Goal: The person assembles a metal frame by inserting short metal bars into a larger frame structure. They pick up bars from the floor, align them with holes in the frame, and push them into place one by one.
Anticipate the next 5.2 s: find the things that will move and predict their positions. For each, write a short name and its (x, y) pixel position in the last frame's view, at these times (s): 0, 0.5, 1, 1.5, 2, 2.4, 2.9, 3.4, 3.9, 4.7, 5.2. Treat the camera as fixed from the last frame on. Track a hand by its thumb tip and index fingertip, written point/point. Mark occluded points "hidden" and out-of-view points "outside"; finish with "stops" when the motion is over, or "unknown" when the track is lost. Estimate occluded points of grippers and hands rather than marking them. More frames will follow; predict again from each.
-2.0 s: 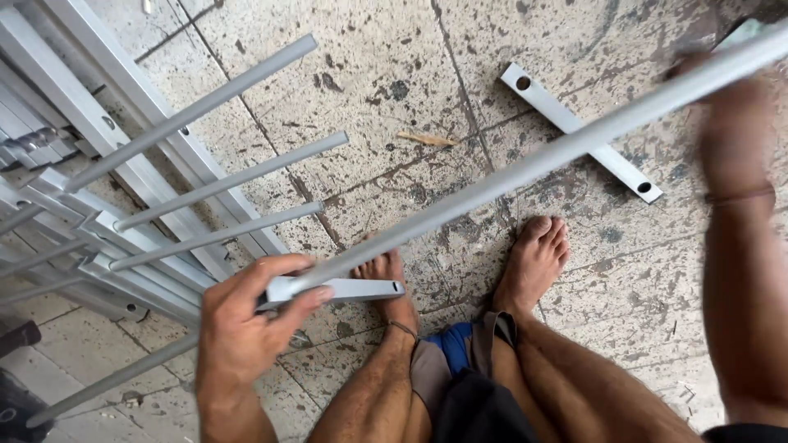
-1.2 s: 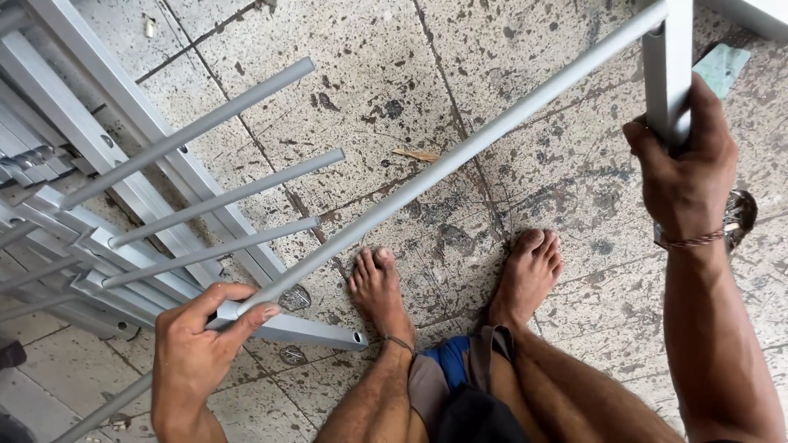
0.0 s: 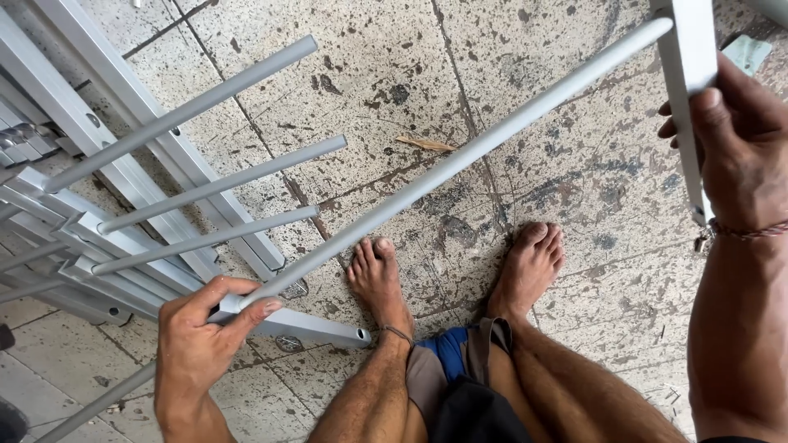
long round metal rod with a short square bar attached: (249, 302) (245, 278) (226, 287) (197, 290) (162, 267) (94, 324) (143, 285) (163, 283) (134, 276) (133, 291) (159, 281)
short square metal bar with two holes: (692, 98) (629, 284) (344, 282) (216, 334) (202, 301) (142, 348) (161, 320) (179, 316) (155, 322) (152, 335) (174, 311)
left hand: (271, 307)/(255, 292) (256, 290)/(231, 283) (228, 281)/(206, 275) (214, 267)/(206, 277) (148, 246)/(171, 249) (215, 303)/(112, 299) (191, 293)/(134, 308) (188, 280)/(151, 281) (171, 289)/(142, 262) (155, 302)/(133, 276) (190, 282)/(152, 285)
right hand: (700, 94)/(701, 43) (599, 193)/(595, 128) (386, 260)/(377, 239) (295, 363)/(277, 322) (290, 243)/(254, 239) (295, 251)/(299, 236) (279, 291)/(257, 268) (272, 289)/(248, 243) (288, 270)/(257, 205) (247, 227)/(227, 197) (282, 274)/(259, 251)

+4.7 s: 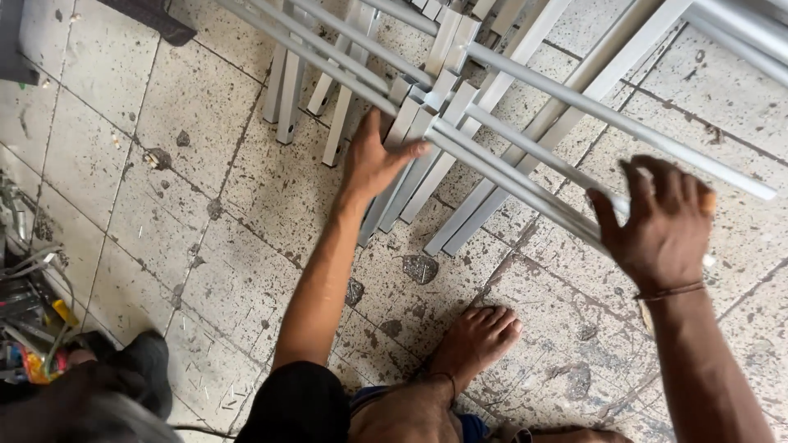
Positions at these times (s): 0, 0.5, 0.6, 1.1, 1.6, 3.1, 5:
long round metal rod with a short square bar attached: (409, 119) (398, 126) (398, 127) (367, 150) (277, 220) (341, 217) hidden
short square metal bar with two holes: (396, 170) (392, 161) (392, 163) (367, 179) (286, 266) (342, 275) hidden
bunch of three metal rods fitted with square bars: (446, 108) (446, 108) (446, 108) (446, 108) (446, 108) (429, 137) outside
left hand: (426, 148)/(392, 102) (416, 151)/(384, 121) (416, 151)/(385, 123) (385, 165)/(372, 140) (299, 231)/(277, 221) (527, 245)/(520, 216) outside
right hand: (591, 182)/(629, 154) (538, 231)/(565, 203) (535, 233)/(562, 206) (554, 228)/(567, 213) (546, 232)/(566, 199) (547, 312)/(564, 311) outside

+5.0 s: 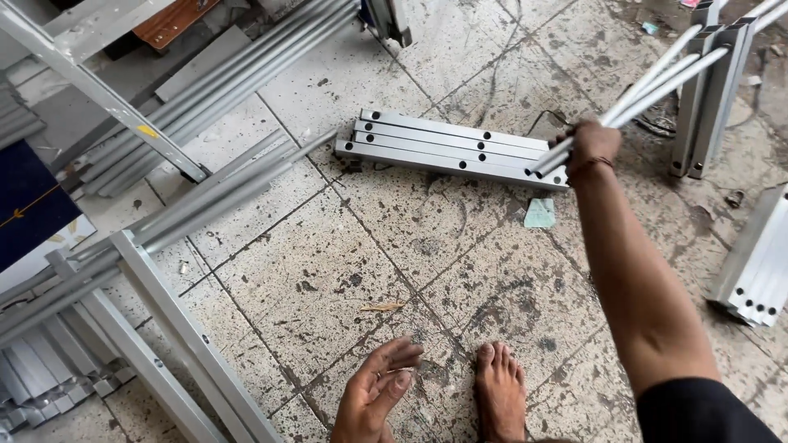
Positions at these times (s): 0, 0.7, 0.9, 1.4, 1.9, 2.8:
bunch of three metal rods fitted with square bars: (702, 76) (654, 81) (649, 94) stops
bunch of four long square metal bars with holes: (453, 149) (453, 149) (453, 149) (477, 129) (503, 201) (721, 216)
left hand: (407, 379)/(410, 342) (391, 360)/(391, 333) (392, 357)/(392, 329) (398, 364)/(389, 328) (371, 337)/(367, 312) (362, 352)/(358, 325)
right hand: (596, 121)/(589, 122) (554, 78)/(544, 85) (531, 105)/(536, 92) (526, 189)/(525, 116) (551, 312)/(592, 253) (663, 252)/(739, 269)

